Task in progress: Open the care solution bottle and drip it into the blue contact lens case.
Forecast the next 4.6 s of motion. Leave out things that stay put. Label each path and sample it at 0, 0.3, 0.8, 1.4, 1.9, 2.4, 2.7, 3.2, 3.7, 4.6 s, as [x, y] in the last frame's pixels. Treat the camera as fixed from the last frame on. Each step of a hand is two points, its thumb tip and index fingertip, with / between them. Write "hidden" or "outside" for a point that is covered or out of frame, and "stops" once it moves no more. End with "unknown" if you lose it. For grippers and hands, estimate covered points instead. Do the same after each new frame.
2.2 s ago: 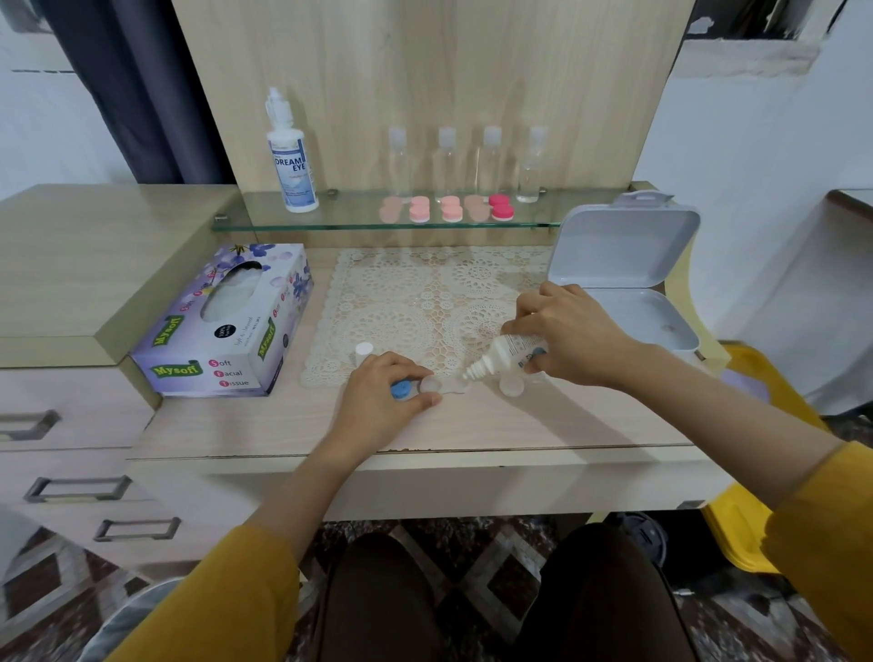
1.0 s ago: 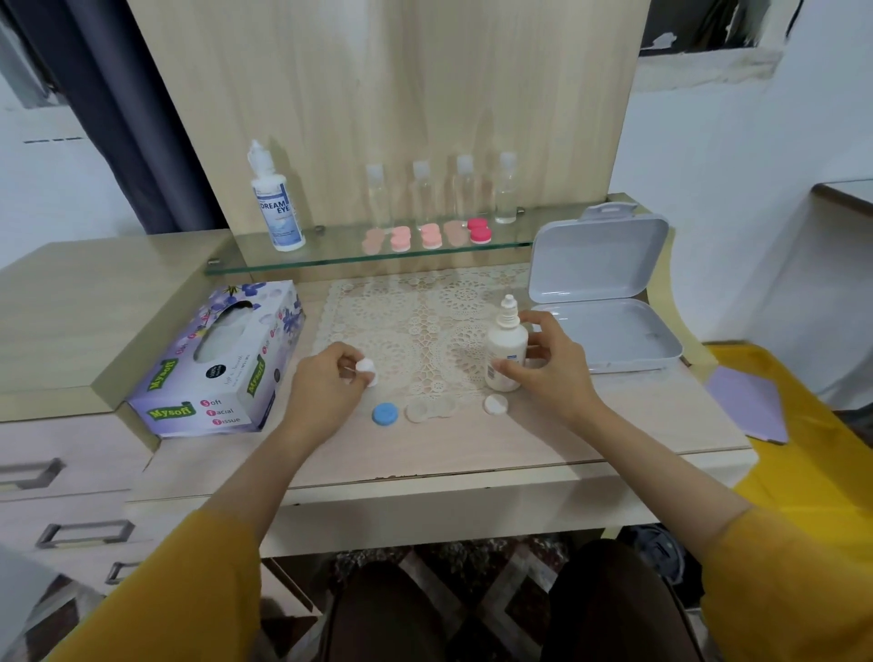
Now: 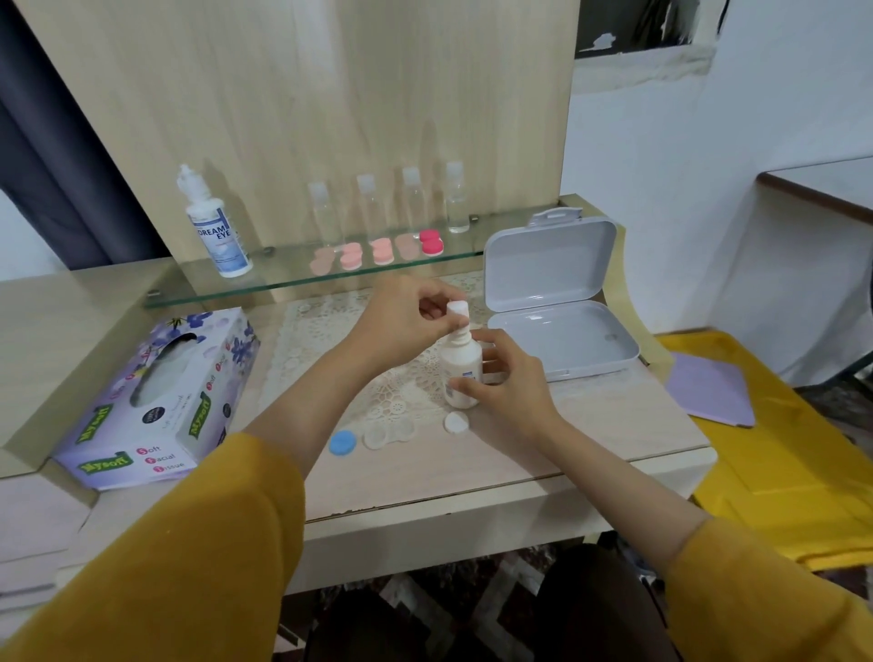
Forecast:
small white solution bottle: [461, 369] [461, 368] [460, 369] [461, 369] [461, 370] [461, 369] [461, 369] [401, 317] [268, 224] [256, 231]
white bottle cap: [458, 313] [457, 314] [457, 315] [456, 314] [457, 313] [457, 317] [456, 314] [397, 269] [255, 169] [239, 184]
left hand: [463, 317]/[469, 298] [469, 323]/[475, 299] [464, 326]/[478, 302] [475, 331]/[476, 291] [475, 322]/[459, 311] [460, 323]/[470, 305] [473, 323]/[464, 308] [312, 337]/[316, 322] [213, 367]/[214, 336] [213, 366]/[218, 332]
right hand: [449, 380]/[463, 336] [448, 379]/[462, 336] [448, 380]/[460, 338] [447, 380]/[461, 337] [448, 380]/[460, 336] [448, 380]/[460, 337] [449, 380]/[461, 336] [390, 335]/[407, 291] [260, 233]/[278, 200] [252, 236]/[276, 196]

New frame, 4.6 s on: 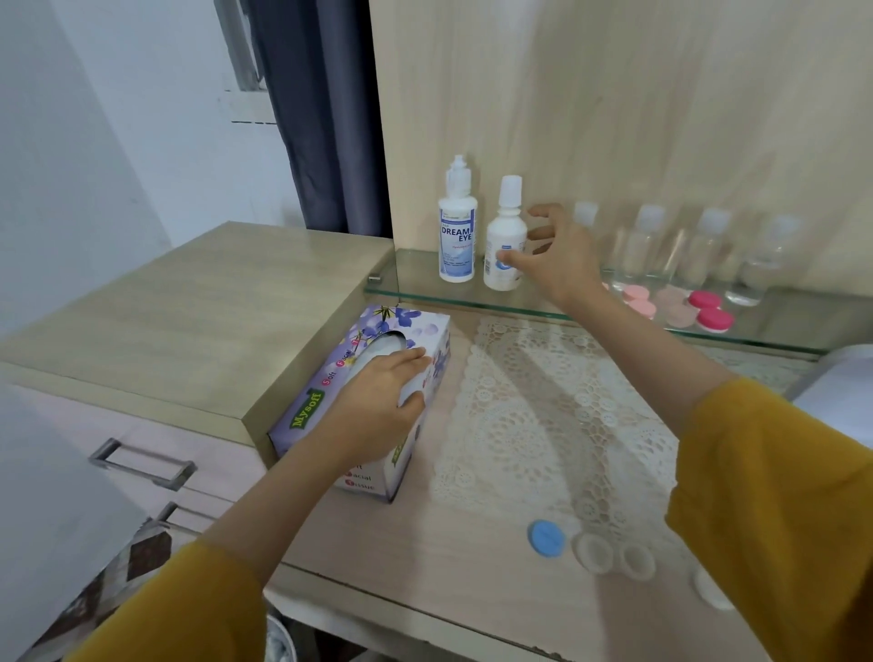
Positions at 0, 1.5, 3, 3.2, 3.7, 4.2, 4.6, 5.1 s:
blue lens case lid: [547, 538] [555, 530] [595, 546] stops
white lens case lid: [711, 588] hidden hidden hidden hidden [714, 587] [690, 559] [626, 546]
left hand: [417, 381]/[429, 343] [569, 538]/[568, 508] [613, 562]/[602, 507] [614, 553]/[601, 514] [609, 556]/[601, 518] [610, 565]/[598, 509] [604, 562]/[602, 516] [601, 557]/[600, 518]
right hand: [497, 249]/[531, 209] [620, 579]/[617, 533] [621, 569]/[617, 539] [623, 569]/[619, 542] [615, 571]/[617, 543] [683, 621]/[678, 555] [694, 569]/[672, 535] [639, 556]/[604, 523]

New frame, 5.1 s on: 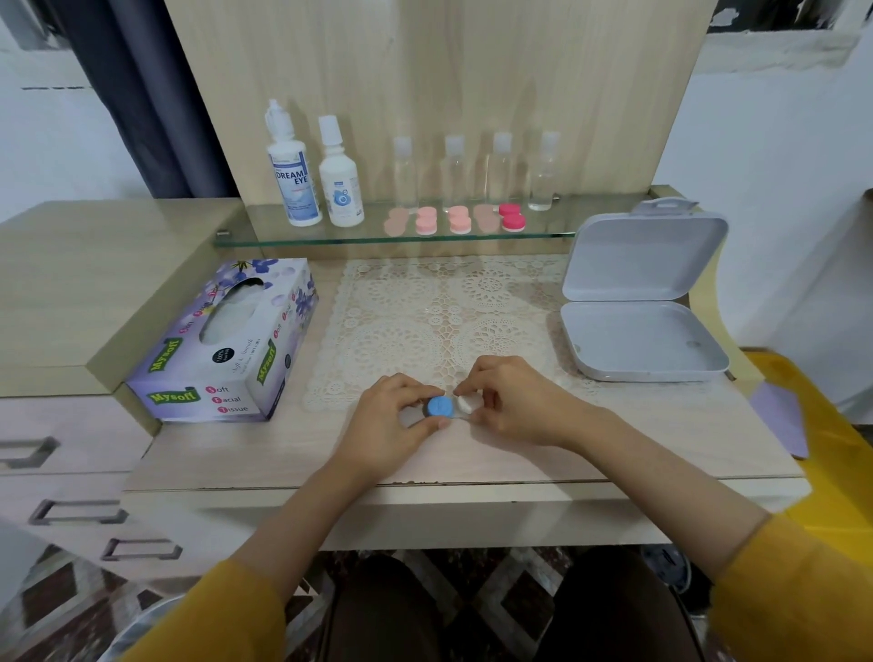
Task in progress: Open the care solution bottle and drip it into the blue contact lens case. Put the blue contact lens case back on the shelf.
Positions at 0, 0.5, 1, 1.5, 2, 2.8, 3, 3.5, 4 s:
clear contact lens case base: [454, 408] [455, 409] [455, 410] [456, 411] [456, 411] [454, 412] [464, 399] [549, 213] [545, 206]
blue lens case lid: [441, 405] [441, 407] [441, 407] [441, 407] [441, 407] [440, 405] [451, 392] [540, 201] [541, 197]
white lens case lid: [467, 403] [469, 405] [470, 406] [469, 408] [470, 407] [466, 411] [476, 401] [558, 218] hidden
left hand: [446, 413]/[445, 387] [447, 413]/[446, 387] [449, 413]/[446, 388] [447, 414]/[446, 389] [448, 414]/[447, 390] [446, 413]/[444, 385] [454, 402]/[447, 374] [444, 359]/[429, 329] [440, 362]/[430, 331]
right hand: [473, 403]/[449, 390] [449, 423]/[469, 398] [459, 419]/[454, 395] [476, 414]/[451, 400] [474, 414]/[457, 398] [467, 416]/[452, 401] [472, 409]/[465, 392] [557, 218]/[558, 221] [544, 206]/[562, 199]

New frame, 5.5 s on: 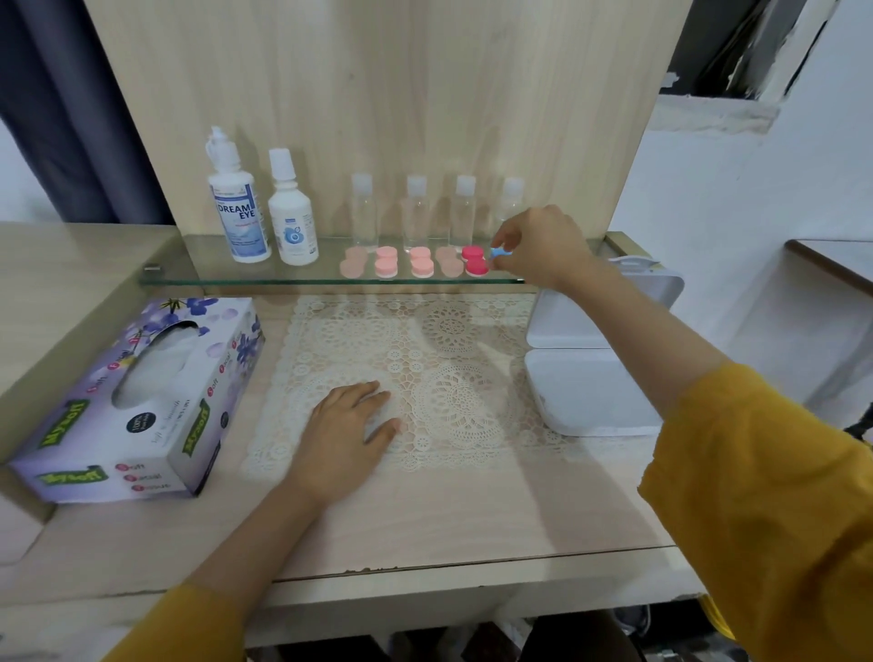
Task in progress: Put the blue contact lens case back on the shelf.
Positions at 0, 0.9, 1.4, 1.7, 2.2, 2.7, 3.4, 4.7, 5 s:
white tissue: hidden [170, 352] [178, 349] [173, 357] [224, 343] [356, 419] [400, 445] [381, 472] [452, 467]
left hand: [402, 417]/[390, 385] [143, 354]/[156, 350] [154, 365]/[180, 349] [136, 351]/[166, 348] [205, 295]/[225, 290] [352, 398]/[366, 379] [360, 425]/[379, 401] [319, 443]/[310, 396] [317, 442]/[310, 396]
right hand: [486, 255]/[495, 244] [381, 446]/[380, 423] [382, 445]/[380, 422] [381, 445]/[379, 420] [372, 401]/[373, 382] [388, 399]/[391, 399] [404, 438]/[401, 420] [398, 494]/[360, 465] [488, 487]/[445, 442]

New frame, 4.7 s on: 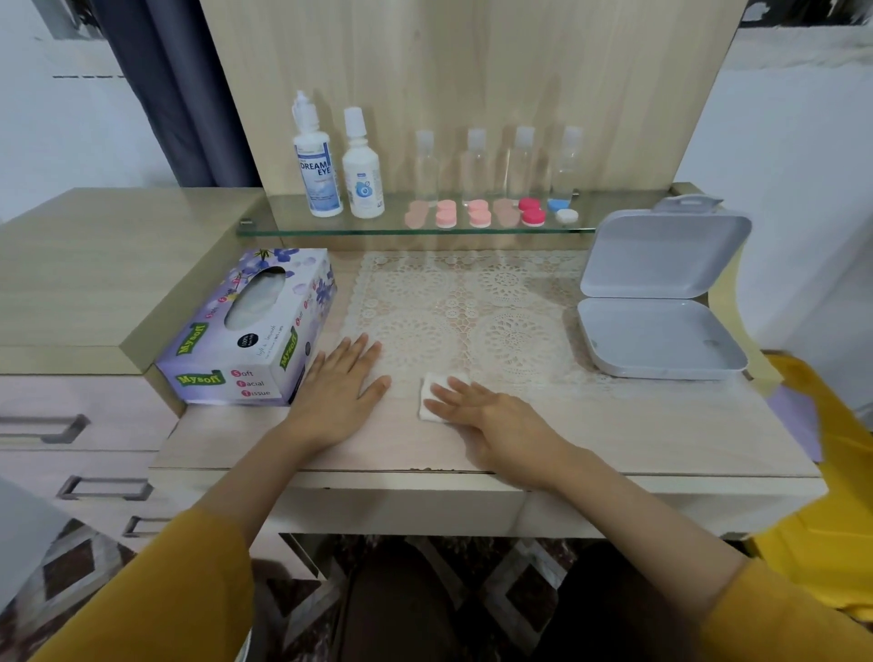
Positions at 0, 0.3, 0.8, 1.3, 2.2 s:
white tissue: [439, 397] [503, 398] [500, 399] [439, 346] [533, 389]
right hand: [454, 415]/[421, 390] [537, 415]/[497, 374] [510, 419]/[492, 410] [449, 360]/[430, 342] [526, 416]/[520, 377]

